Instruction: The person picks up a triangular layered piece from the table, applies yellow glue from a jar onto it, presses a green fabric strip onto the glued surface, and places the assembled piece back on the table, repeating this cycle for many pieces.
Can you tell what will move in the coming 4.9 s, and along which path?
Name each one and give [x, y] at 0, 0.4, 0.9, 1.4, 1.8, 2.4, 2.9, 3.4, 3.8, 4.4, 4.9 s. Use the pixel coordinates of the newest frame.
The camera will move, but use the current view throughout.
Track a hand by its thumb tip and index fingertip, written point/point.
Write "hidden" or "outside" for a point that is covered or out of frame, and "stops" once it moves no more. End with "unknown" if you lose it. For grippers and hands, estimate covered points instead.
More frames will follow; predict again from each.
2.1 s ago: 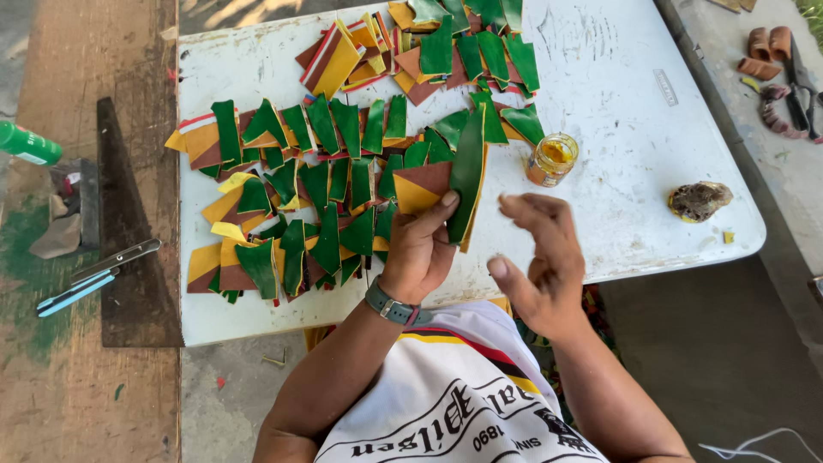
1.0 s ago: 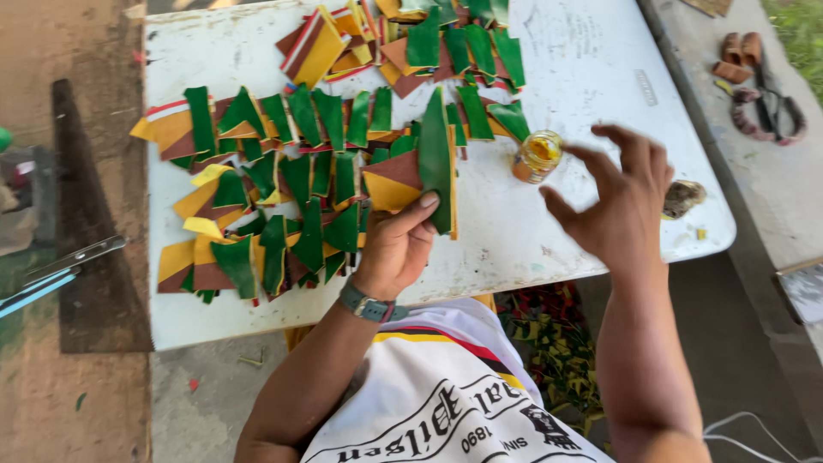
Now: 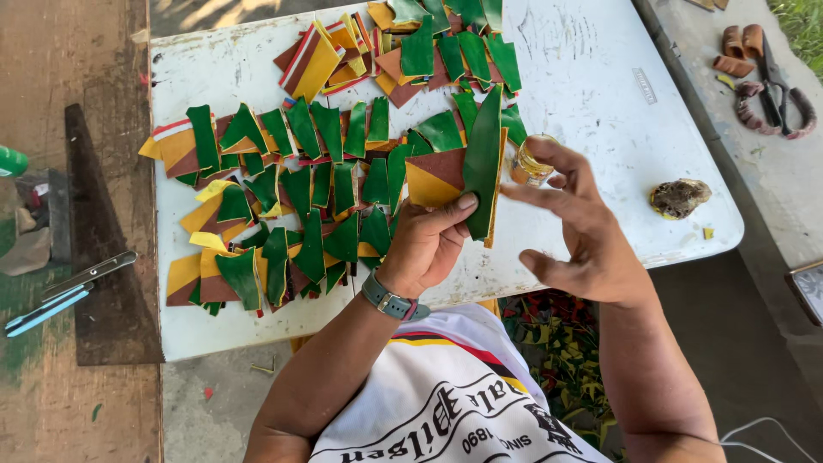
layered piece with long pointed green strip: [465, 170] [457, 167] [449, 170] [446, 167] [449, 171] [436, 171] [416, 176] [454, 212] [430, 189] [416, 180] [434, 190]
left hand: [466, 200]/[464, 177] [456, 196]/[457, 175] [450, 200]/[445, 174] [438, 199]/[450, 194] [439, 202]/[454, 194] [438, 209]/[436, 180] [432, 207]/[414, 182] [445, 225]/[433, 216] [430, 222]/[428, 194] [414, 212]/[416, 195] [418, 219]/[430, 219]
right hand: [526, 264]/[510, 198] [508, 275]/[497, 222] [491, 269]/[491, 199] [466, 301]/[459, 246] [473, 315]/[468, 278] [474, 314]/[464, 253] [489, 302]/[483, 229] [512, 276]/[479, 221] [478, 289]/[479, 217] [466, 329]/[445, 270] [446, 298]/[439, 249]

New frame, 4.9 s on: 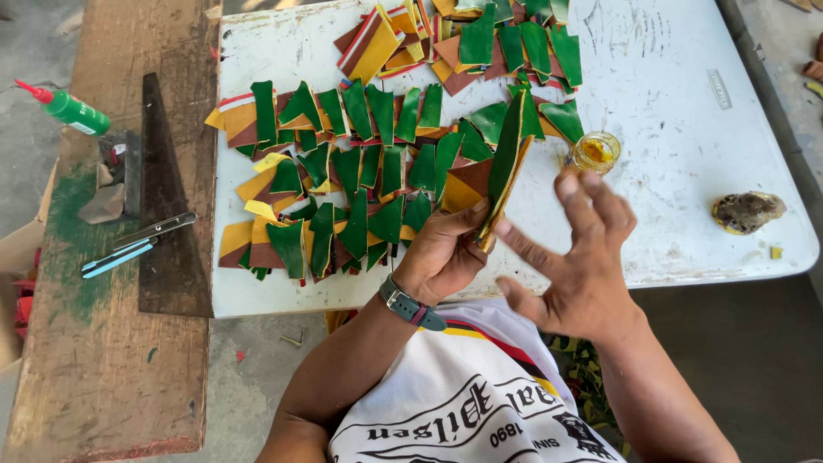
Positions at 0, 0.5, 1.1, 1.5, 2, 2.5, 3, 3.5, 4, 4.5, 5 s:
layered piece with long pointed green strip: [495, 174] [498, 197] [493, 183] [485, 184] [494, 204] [484, 198] [530, 189] [517, 169] [246, 165] [211, 118] [230, 120]
left hand: [475, 201]/[487, 203] [484, 223]/[500, 222] [479, 209]/[487, 201] [477, 213]/[481, 195] [474, 232]/[488, 207] [504, 218]/[512, 193] [566, 205]/[575, 185] [542, 187]/[539, 164] [233, 195]/[225, 183] [198, 126]/[184, 117] [232, 118]/[171, 111]
right hand: [499, 280]/[498, 230] [543, 248]/[552, 195] [501, 303]/[498, 245] [509, 302]/[505, 235] [545, 239]/[553, 171] [597, 232]/[645, 176] [624, 240]/[720, 178] [582, 241]/[665, 177] [470, 269]/[517, 204] [457, 255]/[492, 192] [529, 230]/[579, 174]

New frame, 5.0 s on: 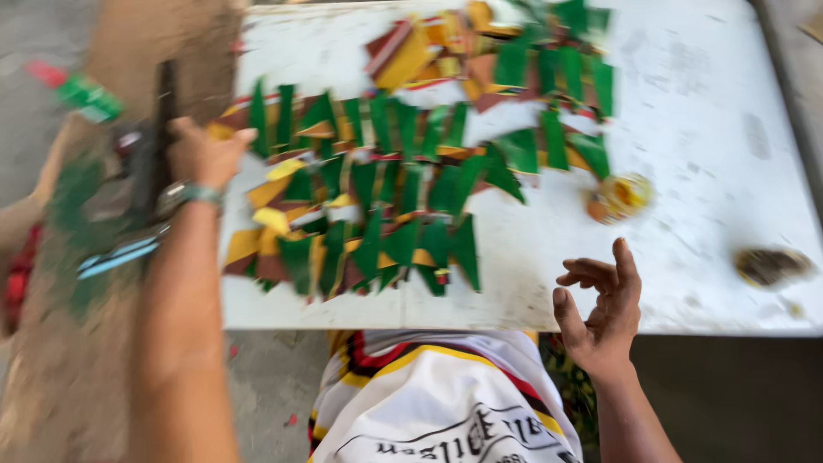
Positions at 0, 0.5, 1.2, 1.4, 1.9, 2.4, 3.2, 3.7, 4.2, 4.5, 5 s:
striped layered piece with green triangle: [399, 55] [399, 55] [399, 55] [399, 55] [412, 45] [398, 54] [408, 39] [411, 27] outside [387, 9] [515, 249]
right hand: [561, 289]/[623, 241] outside outside outside [665, 282]/[744, 254] [632, 255]/[707, 205] [612, 249]/[671, 206] [595, 247]/[646, 201] [606, 251]/[661, 206] [598, 236]/[679, 180] [521, 275]/[570, 202]

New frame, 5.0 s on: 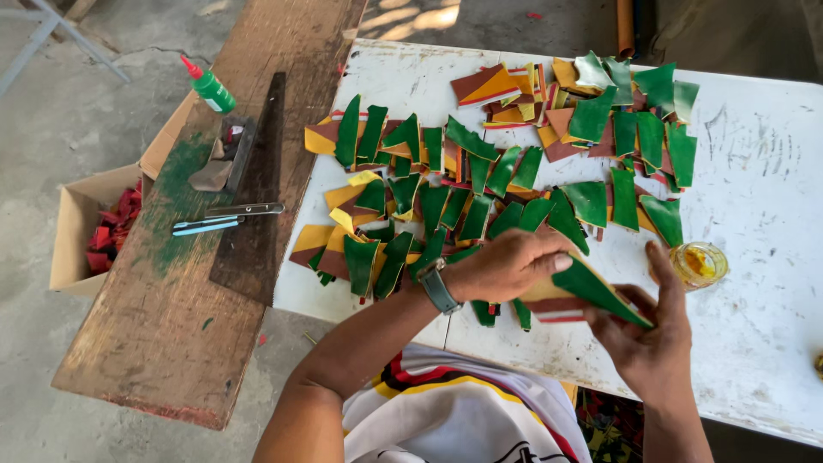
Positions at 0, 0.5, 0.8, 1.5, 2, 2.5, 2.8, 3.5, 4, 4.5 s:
striped layered piece with green triangle: [579, 291] [632, 355] [689, 367] [692, 343] [692, 343] [692, 343] [692, 343] [692, 343] [692, 343] hidden
layered piece with narrow green strip: [471, 140] [471, 140] [471, 140] [471, 140] [471, 140] [471, 140] [461, 143] [452, 145] [454, 145] [461, 149]
left hand: [568, 262]/[571, 257] [504, 294]/[509, 277] [436, 270]/[431, 253] [410, 209]/[400, 193] [438, 169]/[433, 151] [429, 150]/[428, 139] [429, 137]/[426, 132] [432, 152]/[434, 142] [433, 165]/[436, 162] [482, 185]/[482, 168]
right hand: [593, 311]/[656, 249] [666, 363]/[720, 313] [718, 369]/[801, 336] [700, 325]/[788, 308] [488, 170]/[498, 100] [477, 152]/[485, 93] [462, 157]/[474, 96] [439, 169]/[456, 108] [459, 169]/[472, 112] [674, 266]/[728, 213]

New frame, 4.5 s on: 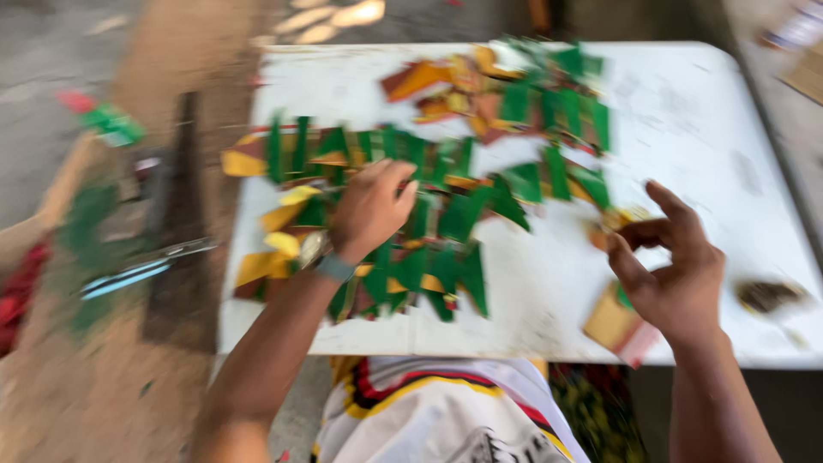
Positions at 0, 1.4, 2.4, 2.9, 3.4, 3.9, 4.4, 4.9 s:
striped layered piece with green triangle: hidden [536, 263] [525, 270] [530, 263] [583, 317] [525, 254] [518, 260] [523, 264]
left hand: [416, 188]/[412, 172] [567, 276]/[562, 241] [558, 290]/[554, 251] [574, 297]/[570, 273] [576, 327]/[576, 316] [560, 287]/[562, 253] [557, 300]/[553, 251] [547, 291]/[553, 262]
right hand: [610, 241]/[648, 183] [596, 302]/[694, 240] [599, 279]/[667, 235] [621, 276]/[685, 228] [632, 270]/[634, 232] [701, 292]/[712, 249] [615, 289]/[644, 237] [612, 281]/[634, 233]

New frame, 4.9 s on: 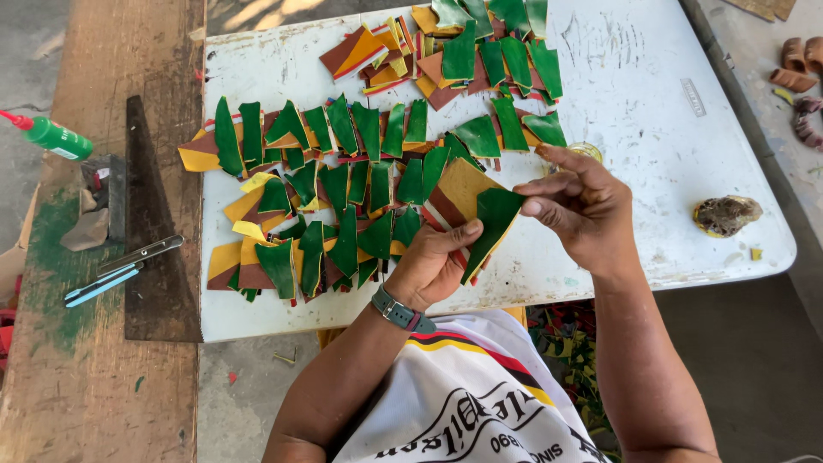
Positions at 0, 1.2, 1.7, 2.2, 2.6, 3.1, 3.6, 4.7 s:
striped layered piece with green triangle: [475, 213] [454, 210] [437, 210] [480, 203] [488, 200] [477, 197] [467, 198] [475, 192]
left hand: [475, 226]/[481, 198] [449, 224]/[456, 218] [445, 218]/[446, 190] [479, 210]/[482, 202] [487, 208]/[495, 205] [472, 207]/[484, 199] [468, 205]/[472, 190] [477, 199]/[481, 184]
right hand: [529, 205]/[542, 155] [503, 265]/[514, 209] [571, 206]/[568, 170] [600, 246]/[598, 194] [557, 254]/[552, 188] [532, 253]/[532, 201] [521, 252]/[521, 206] [571, 264]/[572, 207]

